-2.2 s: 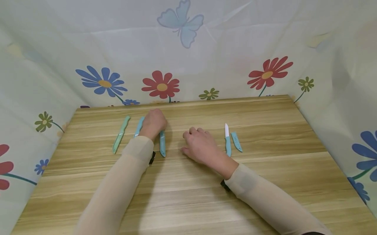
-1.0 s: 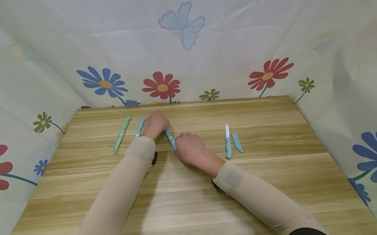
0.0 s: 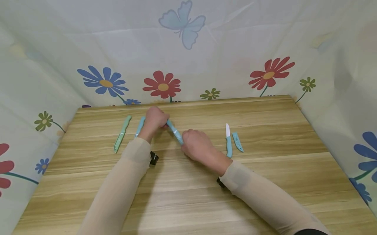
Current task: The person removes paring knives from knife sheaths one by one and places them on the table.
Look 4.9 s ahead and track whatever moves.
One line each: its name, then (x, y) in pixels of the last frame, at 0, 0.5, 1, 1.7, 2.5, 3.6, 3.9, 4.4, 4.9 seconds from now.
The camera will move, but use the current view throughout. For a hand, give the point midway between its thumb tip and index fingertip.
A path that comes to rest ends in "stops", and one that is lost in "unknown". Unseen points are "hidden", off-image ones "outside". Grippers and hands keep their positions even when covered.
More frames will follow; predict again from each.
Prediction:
blue-handled paring knife: (174, 130) (177, 127) (182, 122) (190, 123) (194, 128) stops
blue knife sheath: (180, 138) (184, 134) (192, 127) (202, 125) (206, 126) stops
left hand: (163, 120) (163, 112) (163, 109) (169, 118) (173, 126) (172, 126) (172, 123) (186, 127) (188, 128)
right hand: (183, 145) (188, 140) (194, 132) (204, 126) (208, 127) stops

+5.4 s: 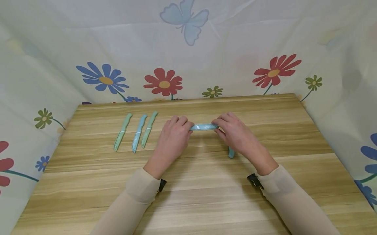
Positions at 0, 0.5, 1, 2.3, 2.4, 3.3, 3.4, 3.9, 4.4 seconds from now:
right hand: (209, 128) (207, 128) (201, 131) stops

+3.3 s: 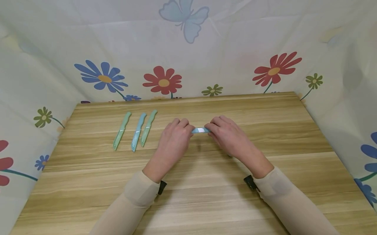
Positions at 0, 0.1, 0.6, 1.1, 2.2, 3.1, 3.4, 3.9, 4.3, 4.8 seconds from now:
blue-handled paring knife: (196, 131) (195, 130) (194, 131) (193, 130) (192, 130) (191, 130) stops
left hand: (189, 132) (188, 132) (187, 132) (186, 132) (184, 132) (183, 132) stops

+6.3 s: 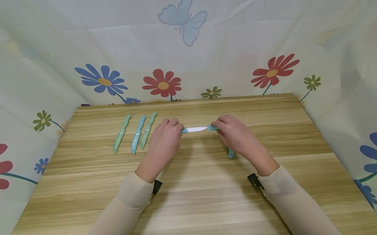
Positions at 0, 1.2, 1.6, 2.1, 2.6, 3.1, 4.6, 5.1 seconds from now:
blue-handled paring knife: (186, 131) (185, 129) (189, 129) (194, 131) (204, 133) (211, 135) (215, 137) (215, 138)
blue knife sheath: (214, 128) (220, 126) (221, 126) (223, 128) (222, 133) (221, 136) (219, 139) (220, 140)
blue-handled paring knife: hidden (230, 146) (230, 146) (230, 146) (230, 146) hidden (221, 129) (225, 137)
left hand: (178, 131) (177, 131) (181, 132) (188, 134) (196, 138) (203, 139) (208, 138) (209, 139)
right hand: (210, 129) (214, 126) (216, 128) (217, 128) (217, 132) (218, 137) (218, 140) (219, 141)

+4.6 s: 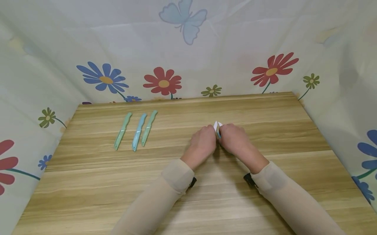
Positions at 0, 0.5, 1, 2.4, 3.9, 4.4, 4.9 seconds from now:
blue-handled paring knife: (221, 125) (228, 137) stops
left hand: (208, 136) (209, 137) (210, 138) (204, 134) (165, 119) (155, 115) (151, 115)
right hand: (218, 137) (219, 138) (219, 138) (212, 134) (190, 133) (184, 135) (179, 136)

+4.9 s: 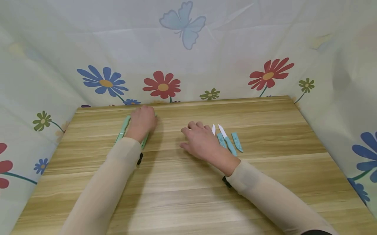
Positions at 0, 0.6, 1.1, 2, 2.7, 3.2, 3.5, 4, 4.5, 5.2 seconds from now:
green paring knife in sheath: (145, 138) hidden hidden (159, 132) (163, 131) (167, 126) (169, 123) (176, 121) (180, 122) (187, 124)
left hand: (151, 117) (150, 114) (150, 113) (152, 118) (154, 119) (156, 113) (156, 111) (159, 110) (161, 112) (166, 119)
right hand: (178, 138) (175, 138) (173, 139) (162, 145) (168, 142) (174, 138) (177, 135) (185, 132) (191, 129) (198, 127)

